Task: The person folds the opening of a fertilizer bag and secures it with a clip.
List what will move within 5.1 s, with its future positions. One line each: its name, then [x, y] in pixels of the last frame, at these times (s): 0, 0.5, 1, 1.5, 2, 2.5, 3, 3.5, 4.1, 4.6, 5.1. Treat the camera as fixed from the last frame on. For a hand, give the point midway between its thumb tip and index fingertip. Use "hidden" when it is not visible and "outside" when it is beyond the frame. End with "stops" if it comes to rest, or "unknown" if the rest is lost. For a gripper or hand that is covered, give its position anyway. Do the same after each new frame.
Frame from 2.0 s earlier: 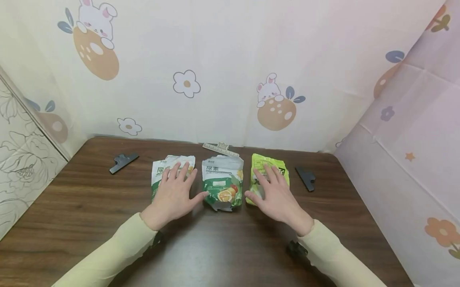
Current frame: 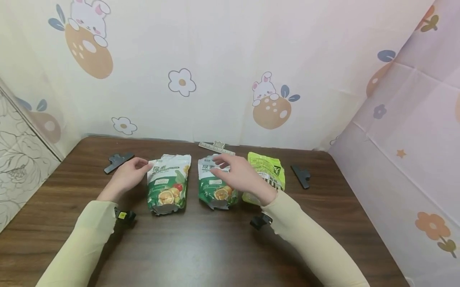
right hand: [217, 165] [206, 158] [201, 156] [194, 161] [191, 166] [189, 164] [189, 159] [191, 156] [195, 158] [199, 163] [202, 167]

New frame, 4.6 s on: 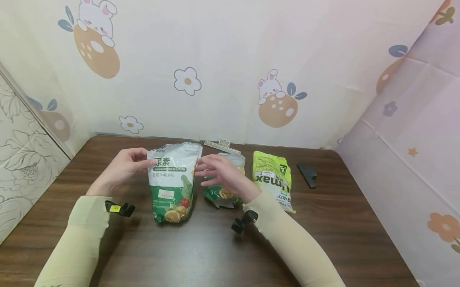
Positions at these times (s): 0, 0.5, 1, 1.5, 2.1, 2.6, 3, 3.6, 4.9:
green and white fertilizer bag: [173, 181] [173, 182] [175, 183] [175, 182] [178, 178] stops
right hand: [204, 162] [207, 166] [206, 167] [209, 168] [212, 165] [211, 161] [211, 160] [209, 155] [174, 153]

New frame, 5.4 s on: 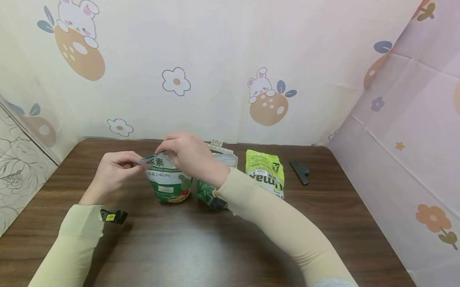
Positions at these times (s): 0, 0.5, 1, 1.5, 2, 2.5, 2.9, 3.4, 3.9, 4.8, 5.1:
green and white fertilizer bag: [170, 176] [169, 177] [169, 177] [169, 177] [169, 178] [169, 179] [169, 179] [169, 188] [167, 194] [167, 191] [167, 189]
right hand: [166, 153] [169, 156] [169, 158] [170, 159] [173, 160] [170, 160] [169, 160] [155, 168] [152, 167] [154, 169] [157, 170]

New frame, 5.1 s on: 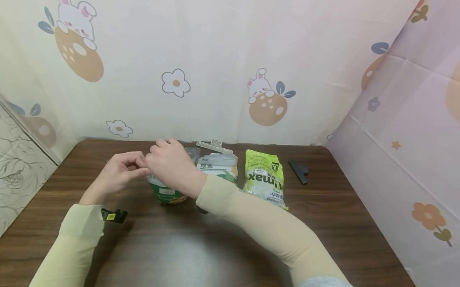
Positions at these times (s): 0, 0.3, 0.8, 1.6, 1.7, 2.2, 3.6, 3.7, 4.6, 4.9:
green and white fertilizer bag: [168, 188] [169, 186] [170, 181] [171, 179] stops
left hand: [153, 173] [155, 173] [156, 175] [157, 174] [157, 174] [157, 175] [138, 155] [130, 153] [119, 158] [119, 161]
right hand: [158, 169] [161, 166] [167, 164] [179, 158] [180, 158] [183, 161] stops

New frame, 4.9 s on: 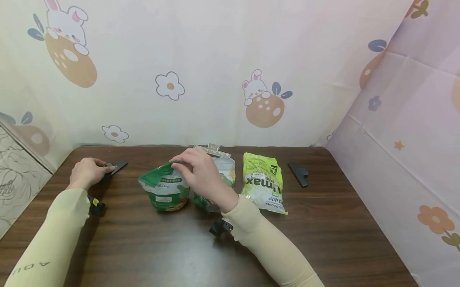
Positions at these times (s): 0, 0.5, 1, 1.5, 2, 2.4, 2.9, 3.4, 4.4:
black bag clip: [114, 169] [112, 170] [117, 166] [126, 156] [139, 152] [143, 153] [149, 160] [155, 164] [162, 168]
left hand: [113, 167] [113, 165] [121, 160] [129, 150] [141, 145] [143, 145] [150, 152] [157, 156] [165, 163]
right hand: [177, 166] [176, 166] [177, 166] [177, 166] [177, 165] [177, 165] [178, 163] [185, 160] [189, 158]

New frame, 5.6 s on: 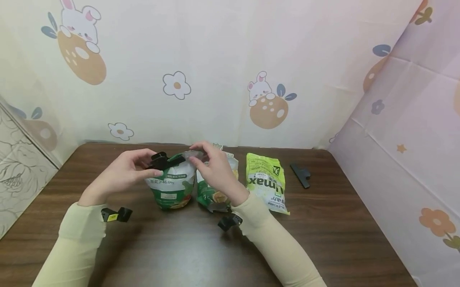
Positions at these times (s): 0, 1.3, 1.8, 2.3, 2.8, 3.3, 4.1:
green and white fertilizer bag: [172, 180] [172, 172] [170, 174] [167, 175] [162, 179] [160, 183] [157, 188]
black bag clip: [165, 163] [163, 147] [162, 147] [160, 147] [159, 151] [156, 158] [157, 165]
left hand: [167, 168] [158, 164] [156, 161] [153, 162] [152, 166] [149, 171] [149, 175]
right hand: [195, 154] [194, 166] [191, 168] [187, 171] [184, 176] [180, 181] [174, 186]

